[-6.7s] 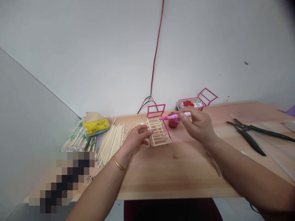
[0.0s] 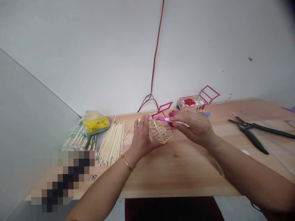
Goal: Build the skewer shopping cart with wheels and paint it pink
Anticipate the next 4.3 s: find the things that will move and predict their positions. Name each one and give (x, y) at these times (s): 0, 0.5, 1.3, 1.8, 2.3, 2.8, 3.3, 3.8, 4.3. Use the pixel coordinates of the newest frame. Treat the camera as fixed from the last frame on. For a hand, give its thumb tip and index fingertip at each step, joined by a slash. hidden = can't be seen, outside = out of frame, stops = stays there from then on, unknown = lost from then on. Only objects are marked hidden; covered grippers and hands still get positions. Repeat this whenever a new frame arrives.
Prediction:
pink paintbrush: (168, 120) (168, 123) (171, 117) (172, 116) (172, 116) (173, 117) (172, 119) (174, 122) (172, 119)
left hand: (163, 142)/(150, 115) (162, 141)/(149, 114) (166, 153)/(154, 115) (165, 156)/(154, 115) stops
right hand: (173, 124)/(168, 122) (173, 126)/(170, 125) (177, 120)/(171, 117) (178, 119)/(173, 116) (178, 119)/(173, 116) (178, 119)/(173, 116) (179, 119)/(173, 117) (179, 120)/(174, 120) (179, 119)/(174, 117)

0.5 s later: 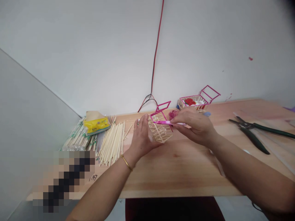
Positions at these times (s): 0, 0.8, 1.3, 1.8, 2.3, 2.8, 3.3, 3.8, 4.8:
pink-trimmed skewer shopping cart: (160, 126) (166, 130) (166, 129) (167, 129) (166, 130) (166, 129) stops
pink paintbrush: (169, 123) (171, 117) (172, 116) (172, 116) (173, 117) (173, 119) (175, 121) (173, 119) (175, 123)
left hand: (163, 141)/(149, 114) (166, 153)/(154, 115) (166, 156)/(154, 115) (166, 157)/(156, 115) (166, 157)/(155, 115) stops
right hand: (174, 126)/(171, 125) (177, 120)/(172, 117) (179, 119)/(173, 116) (179, 119)/(174, 116) (179, 118)/(174, 115) (179, 119)/(174, 117) (180, 120)/(175, 120) (180, 119)/(174, 116) (177, 120)/(175, 119)

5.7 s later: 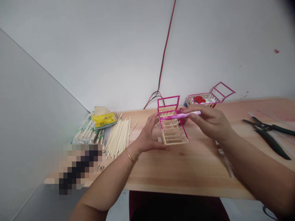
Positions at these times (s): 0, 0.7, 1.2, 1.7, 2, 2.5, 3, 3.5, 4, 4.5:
pink-trimmed skewer shopping cart: (172, 126) (169, 123) (170, 124) (168, 123) (169, 125) (169, 125) (170, 126) (169, 125) (168, 124) (167, 123)
pink paintbrush: (181, 115) (181, 128) (181, 120) (180, 127) (179, 122) (180, 124) (182, 128) (184, 128) (182, 135) (183, 133)
left hand: (170, 153)/(161, 112) (169, 150)/(159, 111) (169, 151)/(158, 111) (168, 147)/(158, 111) (168, 147)/(158, 111) (168, 147)/(159, 111) (169, 149)/(161, 112) (169, 147)/(159, 111) stops
right hand: (188, 116)/(182, 114) (188, 123)/(184, 125) (187, 119)/(182, 118) (186, 124)/(183, 125) (185, 121)/(181, 121) (186, 122)/(182, 122) (187, 127)/(183, 129) (187, 127)/(185, 129) (185, 132)/(184, 134) (187, 131)/(185, 133)

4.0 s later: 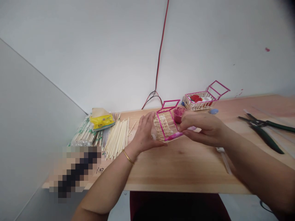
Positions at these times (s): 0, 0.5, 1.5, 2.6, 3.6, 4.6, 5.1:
pink-trimmed skewer shopping cart: (165, 123) (164, 122) (168, 123) (170, 126) (148, 112) (146, 110) (145, 110)
pink paintbrush: (179, 134) (180, 132) (183, 128) (181, 118) (174, 118) (176, 117) (172, 122)
left hand: (167, 146)/(157, 111) (166, 145)/(156, 111) (167, 149)/(156, 111) (168, 153)/(158, 111) (157, 127)/(135, 105) (156, 126)/(131, 104) (154, 124)/(131, 105)
right hand: (183, 131)/(181, 133) (184, 130)/(182, 132) (187, 125)/(185, 127) (187, 117)/(183, 117) (180, 119)/(175, 118) (181, 120)/(176, 119) (178, 126)/(172, 125)

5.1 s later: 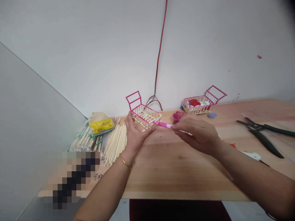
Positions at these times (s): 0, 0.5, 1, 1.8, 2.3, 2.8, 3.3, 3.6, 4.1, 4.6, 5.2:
pink-trimmed skewer shopping cart: (144, 114) (146, 116) (150, 117) (148, 116) (155, 119) (154, 119) (152, 118) (151, 118) (145, 116) (144, 115) (144, 113)
pink paintbrush: (171, 126) (194, 107) (185, 114) (191, 105) (188, 109) (184, 113) (185, 111) (183, 111) (178, 116) (169, 126) (172, 123)
left hand: (154, 128)/(131, 110) (155, 130)/(132, 110) (158, 133)/(135, 110) (156, 130)/(135, 111) (160, 136)/(142, 111) (159, 135)/(141, 111) (155, 131)/(141, 111) (154, 129)/(141, 111) (153, 128)/(134, 109) (153, 128)/(132, 110) (155, 130)/(131, 109)
right hand: (177, 130)/(171, 129) (197, 105)/(193, 106) (182, 114)/(180, 115) (196, 101)/(192, 105) unknown

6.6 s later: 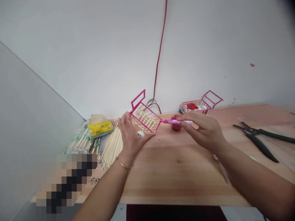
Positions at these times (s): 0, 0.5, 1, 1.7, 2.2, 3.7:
pink paintbrush: (177, 122) (172, 129) (171, 131) (178, 119) (175, 122) (176, 122)
left hand: (156, 134)/(130, 111) (156, 133)/(129, 111) (155, 134)/(128, 111) (151, 131)/(133, 113) (149, 128)/(140, 114) (149, 128)/(143, 116)
right hand: (182, 123)/(178, 122) (178, 131)/(175, 130) (178, 134)/(174, 133) (184, 124)/(180, 120) (181, 129)/(177, 124) (182, 127)/(178, 124)

